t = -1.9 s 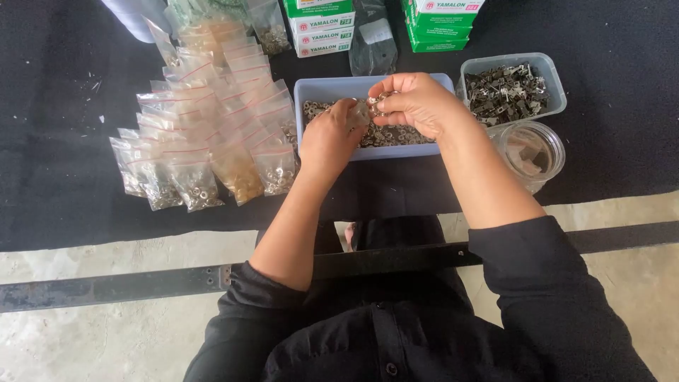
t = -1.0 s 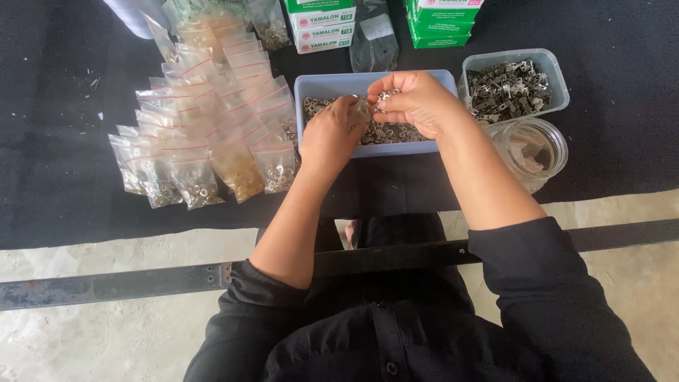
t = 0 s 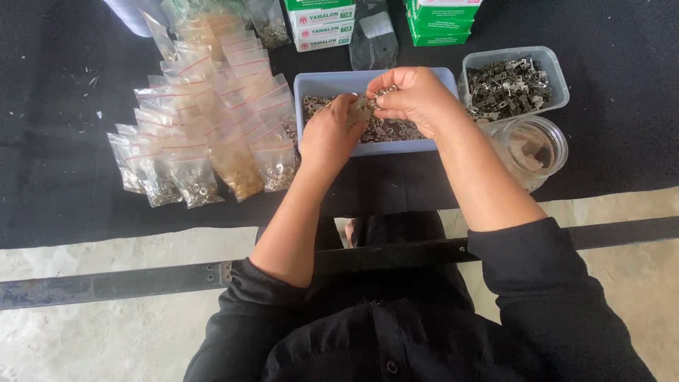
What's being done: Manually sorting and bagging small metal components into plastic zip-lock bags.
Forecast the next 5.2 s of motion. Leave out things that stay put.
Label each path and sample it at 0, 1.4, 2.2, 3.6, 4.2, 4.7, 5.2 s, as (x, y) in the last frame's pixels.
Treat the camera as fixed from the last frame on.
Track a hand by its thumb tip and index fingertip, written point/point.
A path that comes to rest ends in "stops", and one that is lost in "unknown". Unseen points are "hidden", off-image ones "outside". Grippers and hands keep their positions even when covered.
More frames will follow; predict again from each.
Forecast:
right hand: (376, 101)/(368, 91) (374, 105)/(367, 92) (369, 106)/(364, 92) (372, 107)/(362, 93) (376, 101)/(358, 77) (374, 107)/(343, 75) (386, 112)/(376, 100)

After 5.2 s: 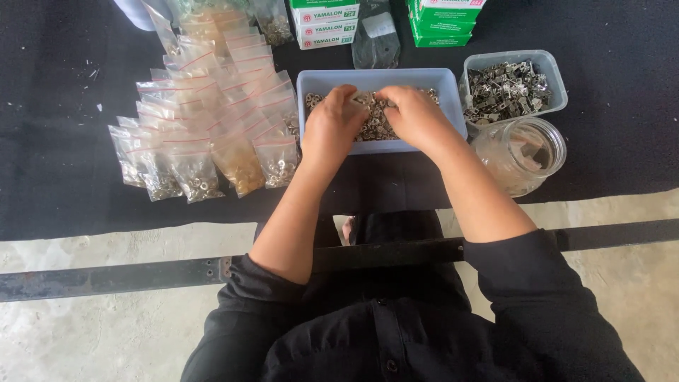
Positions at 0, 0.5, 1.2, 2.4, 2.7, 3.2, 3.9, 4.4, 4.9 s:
small clear zip-lock bag: (355, 109) (335, 93) (361, 107) (363, 108) (363, 107) (363, 107) (363, 107) (363, 108) (357, 103)
handful of small silver metal rings: hidden hidden (392, 108) (385, 96) (386, 95) (379, 97) (374, 100) hidden hidden
left hand: (364, 113)/(351, 89) (339, 90)/(322, 69) (367, 120)/(355, 93) (365, 122)/(358, 96) (366, 119)/(359, 96) (365, 120)/(359, 96) (365, 119)/(358, 97) (363, 120)/(357, 94) (365, 110)/(359, 86)
right hand: (388, 109)/(379, 97) (374, 138)/(367, 122) (392, 102)/(385, 95) (384, 103)/(372, 93) (384, 104)/(371, 93) (383, 100)/(368, 89) (381, 101)/(369, 94) (380, 90)/(364, 81) (397, 75)/(388, 54)

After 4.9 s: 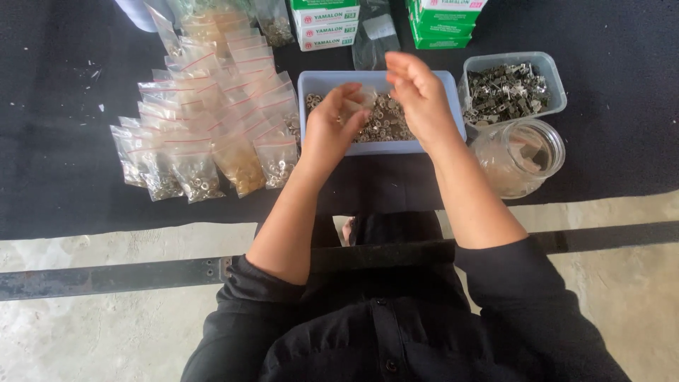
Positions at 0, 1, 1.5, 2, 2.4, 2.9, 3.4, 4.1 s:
small clear zip-lock bag: (358, 105) (399, 95) (396, 95) (401, 102) (396, 113) (206, 179) (109, 74) (159, 39)
left hand: (365, 112)/(359, 88) (404, 121)/(402, 102) (396, 121)/(394, 109) (374, 94)/(387, 109) (362, 112)/(372, 125) (180, 175)/(183, 152) (88, 70)/(107, 61) (149, 42)/(164, 36)
right hand: (396, 77)/(388, 56) (413, 72)/(415, 70) (405, 72)/(405, 84) (405, 76)/(403, 81) (413, 95)/(409, 89) (446, 203)/(440, 195) (440, 206)/(432, 197) (435, 200)/(426, 194)

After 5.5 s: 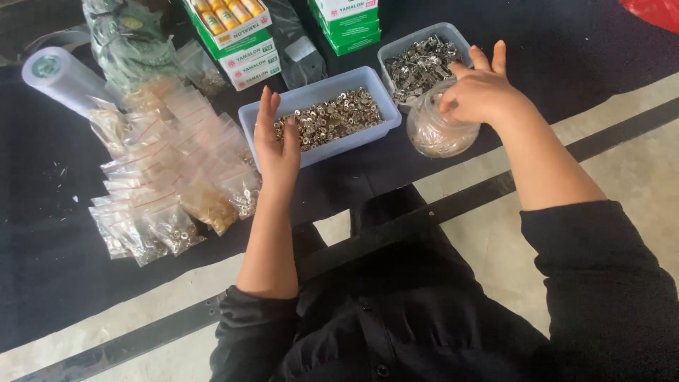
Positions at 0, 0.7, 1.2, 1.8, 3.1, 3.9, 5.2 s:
small clear zip-lock bag: hidden hidden (471, 51) (321, 134) (335, 197) (297, 186) (277, 102)
left hand: (289, 121)/(265, 92) (293, 131)/(285, 104) (306, 133)/(305, 112) (314, 135)/(321, 148) (349, 191)/(364, 171) (284, 190)/(321, 165) (298, 109)/(270, 86)
right hand: (450, 116)/(445, 122) (460, 103)/(454, 120) (467, 75)/(468, 43) (340, 124)/(334, 117) (342, 177)/(343, 190) (285, 137)/(274, 135) (325, 129)/(315, 127)

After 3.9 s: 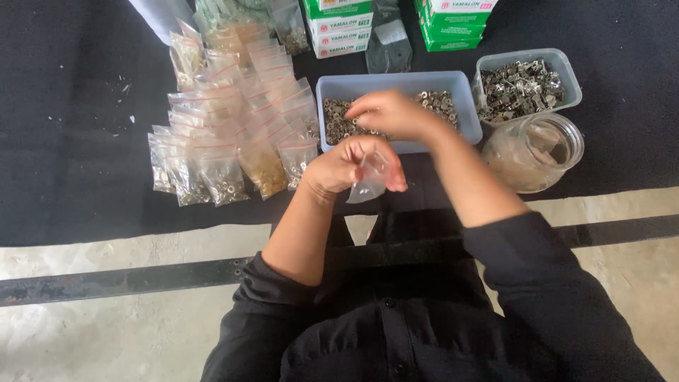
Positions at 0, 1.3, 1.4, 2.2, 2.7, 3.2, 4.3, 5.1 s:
small clear zip-lock bag: (370, 178) (364, 83) (364, 88) (371, 101) stops
handful of small silver metal rings: hidden (393, 115) (395, 108) (409, 82) (411, 80) (412, 81) (405, 83) (404, 85)
left hand: (359, 179)/(399, 164) (383, 97)/(363, 65) (385, 102)/(365, 70) (385, 117)/(379, 82) stops
right hand: (360, 121)/(349, 116) (398, 124)/(386, 119) (396, 114)/(388, 104) (409, 91)/(402, 72) (405, 90)/(400, 70) (403, 94)/(398, 73) (399, 92)/(393, 74) (398, 94)/(391, 78)

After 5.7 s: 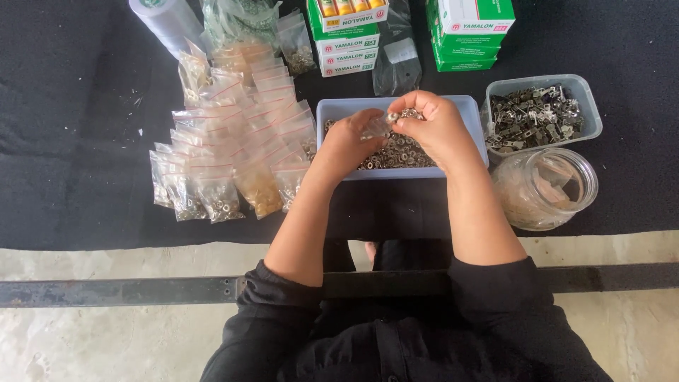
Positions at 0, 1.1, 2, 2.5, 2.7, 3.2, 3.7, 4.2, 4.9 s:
small clear zip-lock bag: (375, 126) (375, 126) (376, 126) (375, 126) (375, 125) (371, 127) (364, 112) (363, 109) (359, 108)
left hand: (386, 143)/(382, 112) (384, 143)/(383, 114) (386, 139)/(382, 113) (385, 138)/(379, 114) (386, 138)/(379, 113) (388, 140)/(384, 114) (377, 121)/(366, 92) (376, 117)/(364, 91) (374, 117)/(360, 88)
right hand: (401, 123)/(394, 108) (399, 121)/(385, 108) (397, 119)/(380, 109) (396, 113)/(375, 110) (395, 111)/(368, 102) (381, 112)/(364, 86) (381, 162)/(372, 131) (389, 158)/(386, 141) (383, 162)/(388, 152)

